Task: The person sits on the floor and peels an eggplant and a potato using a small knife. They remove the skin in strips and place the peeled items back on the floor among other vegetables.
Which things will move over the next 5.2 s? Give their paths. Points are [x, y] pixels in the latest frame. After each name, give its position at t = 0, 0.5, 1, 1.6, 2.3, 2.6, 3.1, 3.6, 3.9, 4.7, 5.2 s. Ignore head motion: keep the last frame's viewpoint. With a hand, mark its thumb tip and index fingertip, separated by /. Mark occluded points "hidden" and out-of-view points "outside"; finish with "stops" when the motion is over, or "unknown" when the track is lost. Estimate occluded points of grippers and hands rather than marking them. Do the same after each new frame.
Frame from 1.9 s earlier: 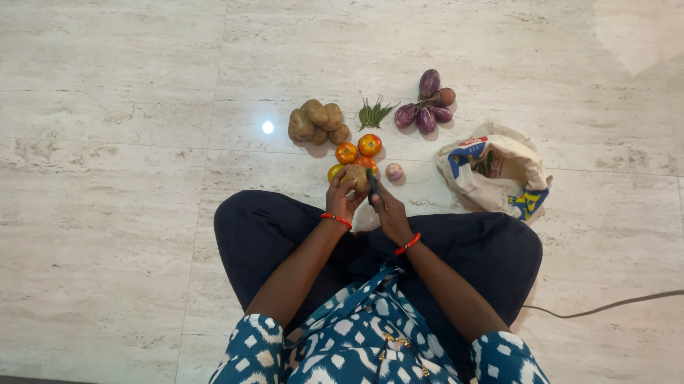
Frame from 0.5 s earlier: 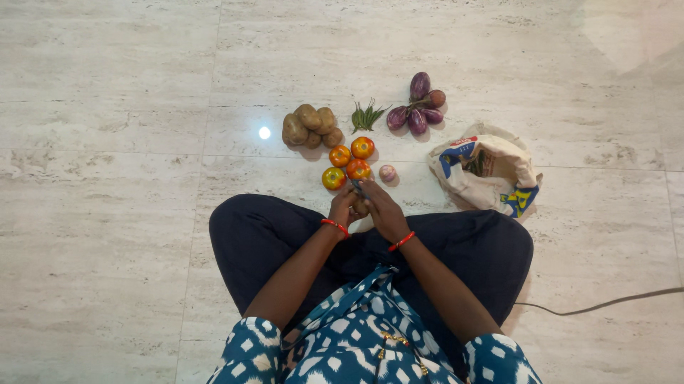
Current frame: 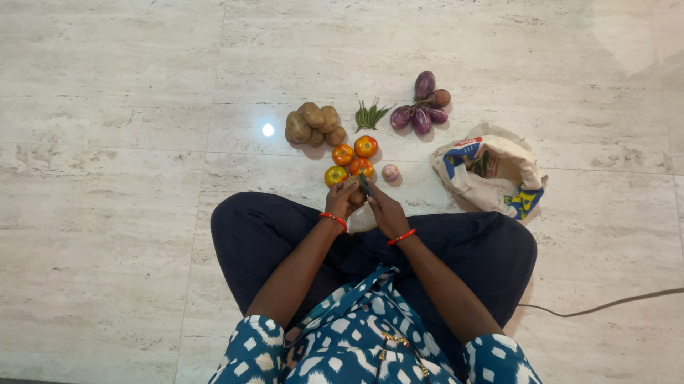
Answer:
brown potato: [355, 192] [313, 157] [315, 158] [311, 159] [309, 150] stops
small dark blue cloth: [364, 186] [357, 201] [380, 186] [390, 180] [454, 173] [527, 208] [531, 208] [535, 208] [512, 201] [502, 172] [472, 172]
small purple eggplant: hidden hidden hidden hidden hidden hidden hidden hidden hidden [500, 151] [452, 157]
cream printed cloth bag: [491, 173] [491, 173] [491, 173] [491, 173] [491, 173] [507, 168] [500, 163] [535, 163] [529, 166] [508, 160] [502, 164]
left hand: [355, 184]/[348, 181] [330, 156]/[308, 153] [326, 161]/[303, 150] [320, 158]/[298, 151] [344, 164]/[331, 155] [435, 179]/[445, 171] [476, 167]/[463, 129] [481, 158]/[518, 125] [480, 163]/[512, 152] [450, 164]/[459, 151] [454, 171]/[468, 135]
right hand: [369, 199]/[368, 180] [364, 207]/[360, 195] [386, 186]/[387, 177] [395, 180]/[394, 173] [470, 170]/[459, 158] [514, 192]/[517, 179] [520, 208]/[517, 198] [521, 209]/[521, 195] [511, 179]/[505, 177] [494, 162]/[506, 149] [459, 145]/[450, 161]

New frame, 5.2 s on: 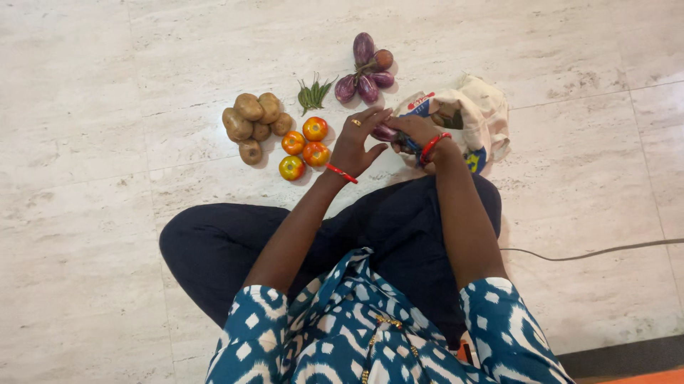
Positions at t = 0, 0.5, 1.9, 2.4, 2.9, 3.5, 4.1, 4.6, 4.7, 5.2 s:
small dark blue cloth: [407, 144] [347, 162] [301, 177] [292, 187] [315, 168] [316, 174] [318, 175] [307, 183] [307, 181] [323, 169]
small purple eggplant: [384, 132] [306, 166] [296, 161] [289, 159] [310, 168] [310, 179] [308, 170] [308, 171] [310, 180] [317, 186]
left hand: [386, 150]/[388, 110] [298, 162]/[299, 148] [293, 158]/[291, 152] [274, 156]/[278, 145] [294, 162]/[299, 152] [302, 165]/[310, 163] [299, 157]/[302, 153] [299, 163]/[304, 152] [300, 164]/[310, 159] [323, 174]/[325, 168]
right hand: [388, 118]/[384, 137] [346, 144]/[345, 135] [314, 189]/[299, 169] [310, 191]/[286, 178] [320, 173]/[310, 157] [310, 176]/[304, 160] [318, 173]/[308, 161] [317, 185]/[299, 176] [317, 182]/[301, 173] [333, 166]/[320, 153]

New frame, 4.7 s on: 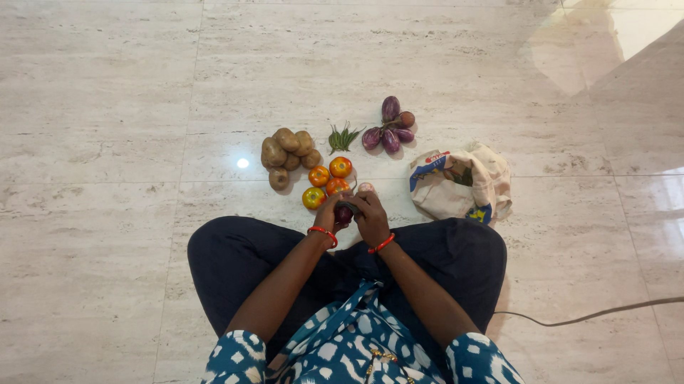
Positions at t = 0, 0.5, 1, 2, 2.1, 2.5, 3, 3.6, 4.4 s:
small dark blue cloth: [348, 207] [365, 198] [357, 199] [352, 204] [354, 204] [364, 206] [369, 217] [361, 225] [360, 194]
small purple eggplant: [343, 212] [351, 218] [342, 215] [341, 213] [341, 216] [344, 212] [345, 211] [355, 211] [356, 200]
left hand: [338, 196]/[345, 195] [358, 207]/[360, 203] [345, 200]/[349, 202] [346, 202]/[335, 198] [347, 201]/[334, 194] [348, 200]/[342, 193] [349, 199]/[354, 197] [363, 216]/[358, 199] [341, 190]/[343, 192]
right hand: [356, 210]/[346, 198] [373, 198]/[365, 183] [361, 203]/[351, 187] [353, 206]/[348, 199] [354, 207]/[351, 203] [356, 199]/[356, 209] [373, 187]/[367, 199] [366, 197]/[353, 199] [350, 211]/[351, 190]

